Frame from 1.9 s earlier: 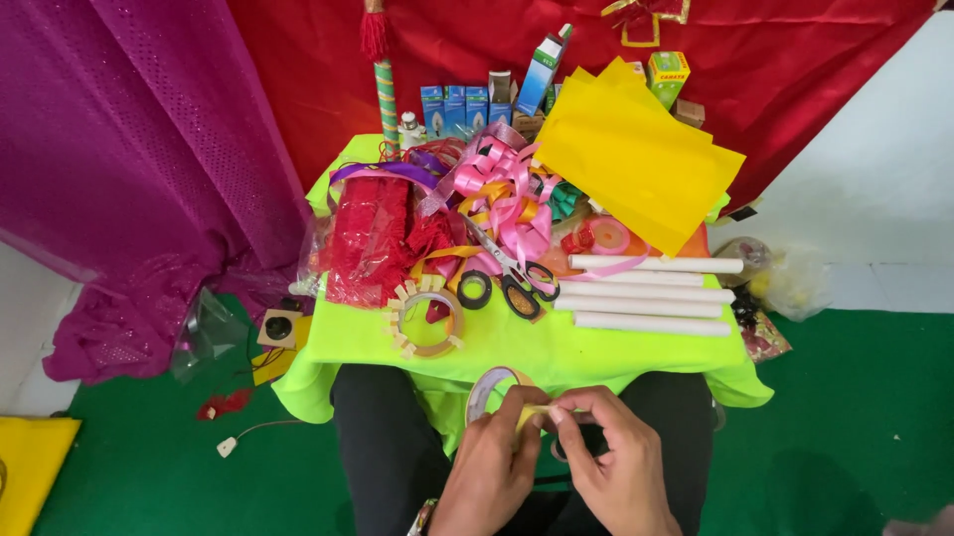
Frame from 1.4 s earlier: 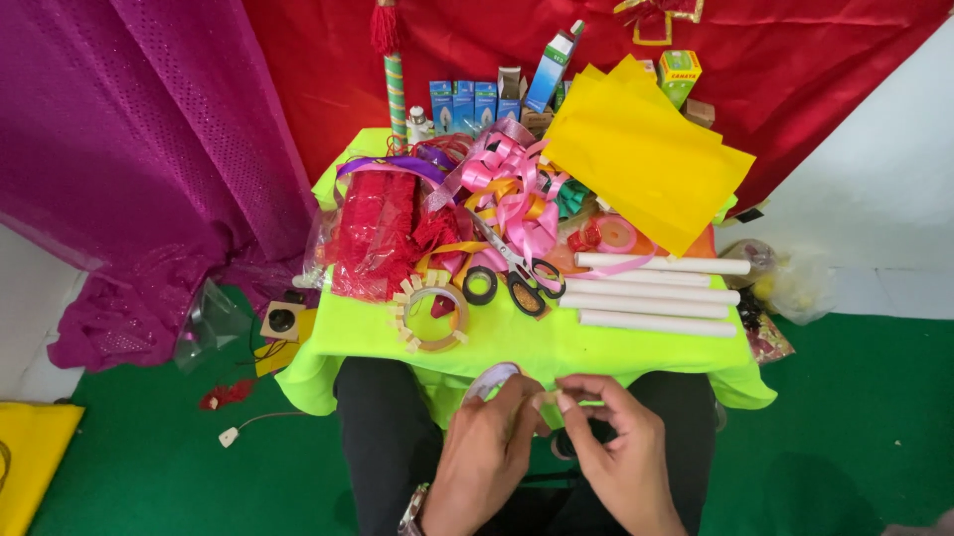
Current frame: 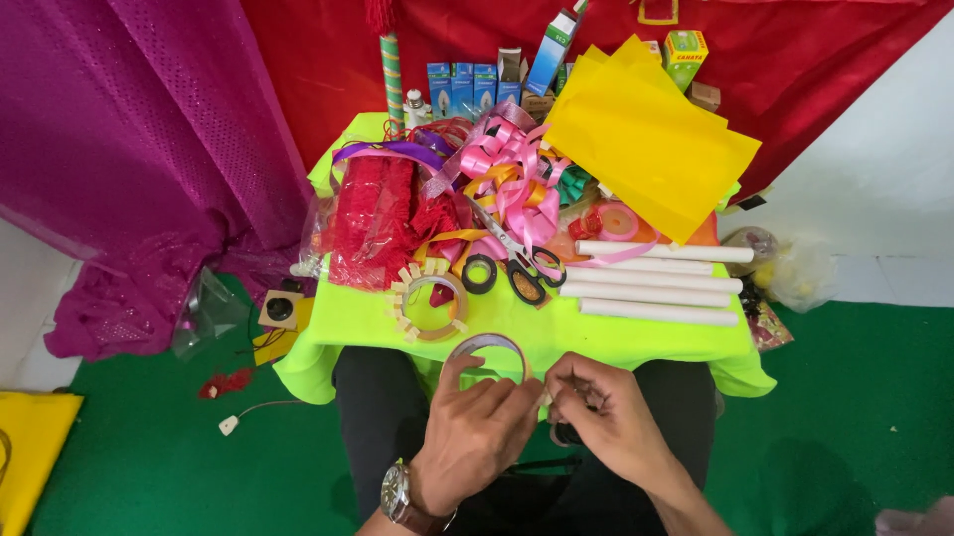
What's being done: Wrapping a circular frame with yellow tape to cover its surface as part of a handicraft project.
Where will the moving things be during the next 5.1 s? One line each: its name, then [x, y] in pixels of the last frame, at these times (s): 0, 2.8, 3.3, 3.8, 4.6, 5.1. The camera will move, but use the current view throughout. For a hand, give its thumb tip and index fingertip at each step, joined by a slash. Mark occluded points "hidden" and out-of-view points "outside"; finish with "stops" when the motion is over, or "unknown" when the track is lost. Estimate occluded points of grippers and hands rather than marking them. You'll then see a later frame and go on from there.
yellow tape roll: [487, 369] [551, 486] [531, 409] [553, 404] [540, 327] [526, 313]
left hand: [529, 398]/[536, 384] [569, 521]/[572, 481] [557, 451]/[544, 399] [554, 438]/[578, 392] [551, 363]/[558, 274] [554, 346]/[571, 298]
right hand: [558, 401]/[551, 401] [526, 315]/[543, 320] unknown

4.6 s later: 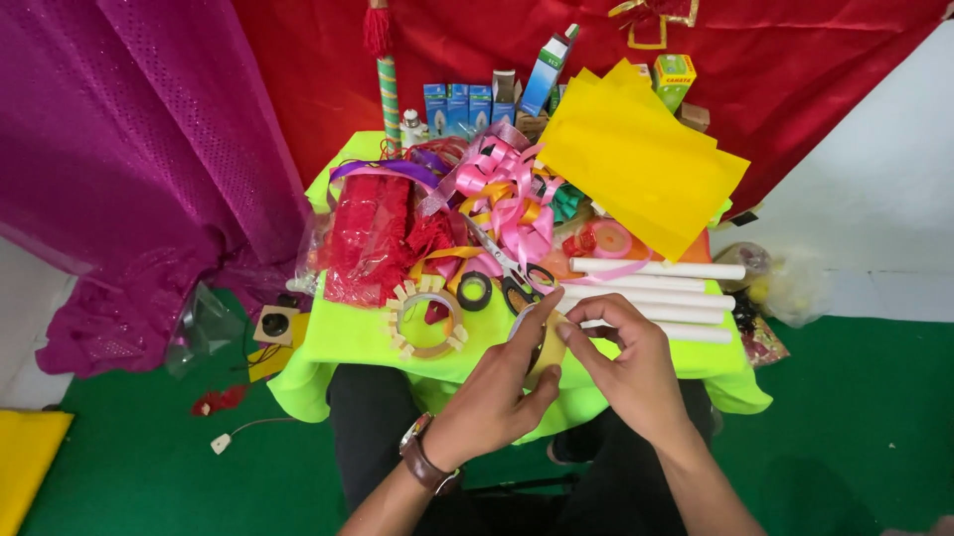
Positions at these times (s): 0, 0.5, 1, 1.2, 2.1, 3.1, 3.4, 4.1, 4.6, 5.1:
yellow tape roll: [538, 342] [525, 328] [506, 302] [497, 296] [484, 271] [484, 298] [483, 300] [414, 290] [393, 297] [397, 297]
left hand: [550, 379]/[557, 290] [553, 362]/[569, 314] [559, 314]/[551, 319] [549, 301]/[540, 310] [525, 287]/[526, 287] [515, 307]/[519, 305] [517, 309]/[520, 311] [444, 293]/[448, 288] [417, 290]/[416, 289] [419, 291]/[422, 290]
right hand: [564, 336]/[566, 325] [574, 342]/[578, 331] [578, 314]/[577, 292] [565, 290]/[550, 291] [537, 272]/[537, 292] [530, 300]/[526, 313] [531, 295]/[524, 320] [502, 273]/[492, 288] [467, 311]/[453, 318] [462, 310]/[469, 318]

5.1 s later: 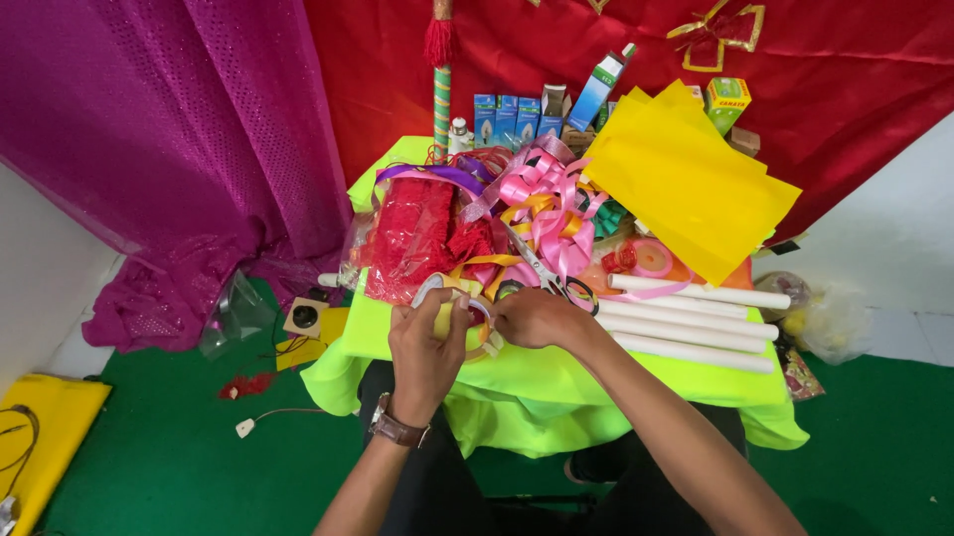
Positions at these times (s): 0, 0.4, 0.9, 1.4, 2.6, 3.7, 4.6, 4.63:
yellow tape roll: [438, 305] [442, 307] [482, 309] [529, 309] [509, 318] [510, 305] [522, 325] [522, 325]
left hand: [461, 301]/[464, 300] [466, 303]/[468, 304] [487, 311]/[513, 291] [542, 335]/[552, 271] [553, 327]/[536, 333] [553, 325]/[560, 316] [548, 329]/[552, 322] [549, 329]/[553, 323]
right hand: [495, 322]/[499, 331] [495, 321]/[506, 327] [527, 302]/[516, 297] [546, 306]/[545, 298] [561, 322]/[556, 323] [563, 327]/[558, 334] [564, 321]/[561, 323] [564, 321]/[561, 323]

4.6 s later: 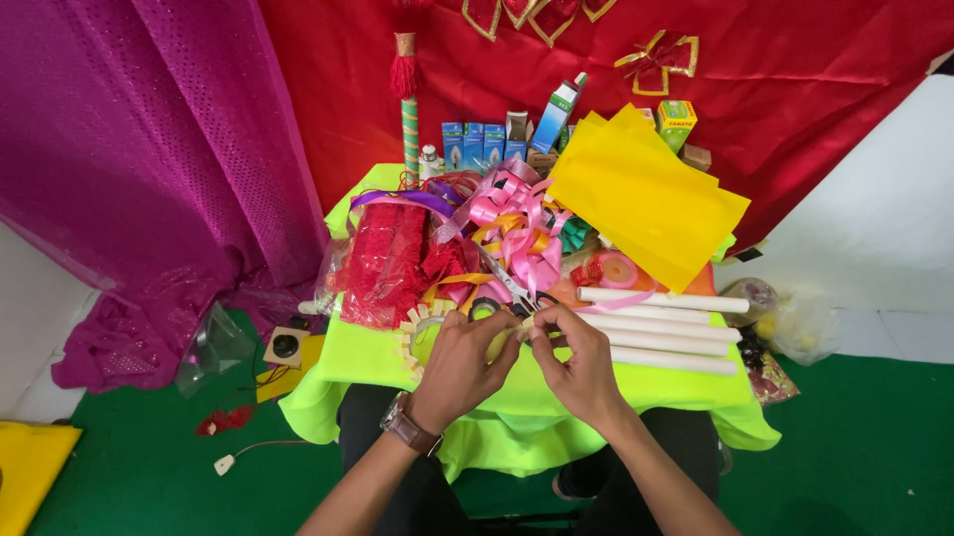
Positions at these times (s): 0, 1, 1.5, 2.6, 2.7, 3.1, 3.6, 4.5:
yellow tape roll: [493, 337] [490, 327] [438, 314] [428, 314] [427, 316] [419, 315] [407, 311] [509, 337]
circular frame with yellow tape tabs: [428, 338] [428, 338] [428, 338] [428, 338] [428, 338] [452, 342] [454, 335] [486, 316]
left hand: [519, 338]/[522, 333] [527, 331]/[531, 337] [462, 316]/[467, 313] [439, 310]/[444, 311] [439, 310]/[445, 311] [426, 307]/[435, 299] [413, 312]/[421, 294] [515, 352]/[530, 314]
right hand: [533, 331]/[531, 333] [534, 325]/[530, 353] [519, 315]/[508, 323] [471, 334]/[487, 324] [473, 334]/[492, 320] [464, 317]/[472, 315] [460, 320]/[471, 318] [535, 344]/[535, 322]

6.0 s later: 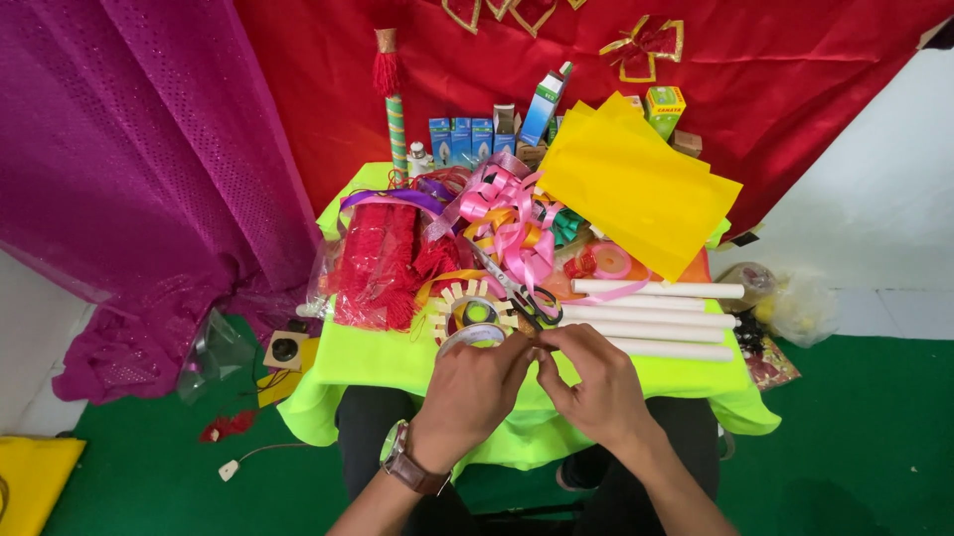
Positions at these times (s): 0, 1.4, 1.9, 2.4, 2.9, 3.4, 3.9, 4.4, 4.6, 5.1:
yellow tape roll: [473, 353] [477, 338] [473, 333] [459, 328] [394, 332] [400, 332] [402, 332] [444, 336] [462, 340] [479, 334]
left hand: [526, 352]/[527, 346] [519, 356]/[521, 345] [516, 354]/[519, 344] [502, 344]/[503, 328] [425, 330]/[434, 325] [432, 331]/[439, 328] [433, 330]/[440, 325] [451, 342]/[471, 314] [466, 348]/[488, 313] [485, 355]/[502, 314]
right hand: [542, 362]/[540, 339] [537, 354]/[535, 347] [529, 346]/[528, 339] [511, 329]/[504, 336] [494, 356]/[488, 363] [489, 353]/[499, 364] [487, 347]/[510, 362] [519, 320]/[508, 320] [491, 334]/[486, 322] [496, 332]/[497, 329]

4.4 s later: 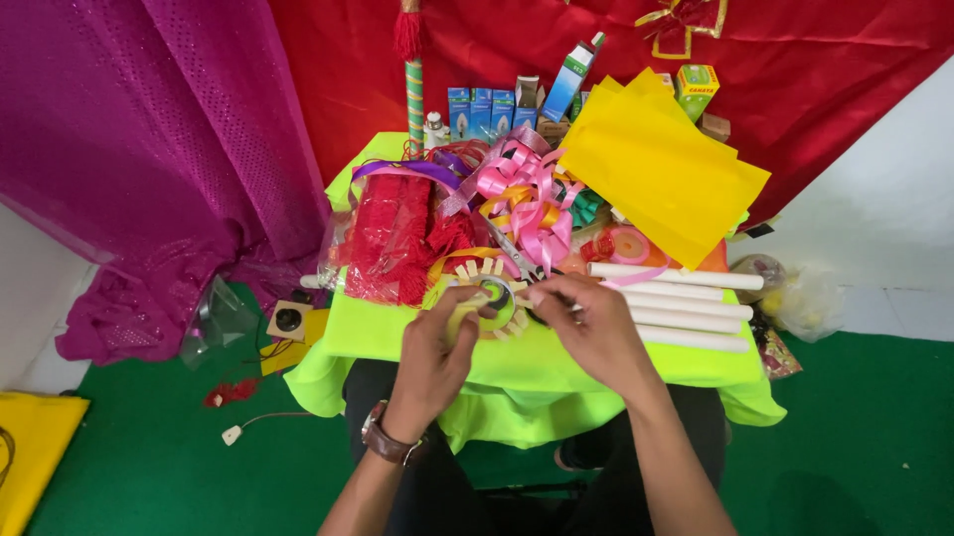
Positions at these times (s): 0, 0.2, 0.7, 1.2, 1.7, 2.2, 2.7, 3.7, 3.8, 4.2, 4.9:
yellow tape roll: [462, 314] [481, 319] [497, 313] [488, 319] [488, 322] [490, 323] [495, 324] [486, 314] [482, 314] [425, 307] [425, 314]
left hand: [470, 320]/[491, 293] [484, 327]/[509, 293] [504, 335]/[523, 294] [511, 321]/[516, 323] [523, 325]/[514, 339] [528, 329]/[515, 346] [524, 327]/[525, 330] [523, 323]/[527, 328] [517, 321]/[523, 324] [447, 309]/[456, 309] [453, 315]/[459, 320]
right hand: [540, 301]/[528, 301] [511, 315]/[506, 302] [515, 313]/[516, 310] [533, 314]/[531, 310] [537, 319]/[538, 324] [535, 324]/[534, 338] [552, 319]/[541, 330] [536, 315]/[526, 339] [535, 309]/[523, 333] [493, 347]/[482, 362] [486, 338]/[481, 360]

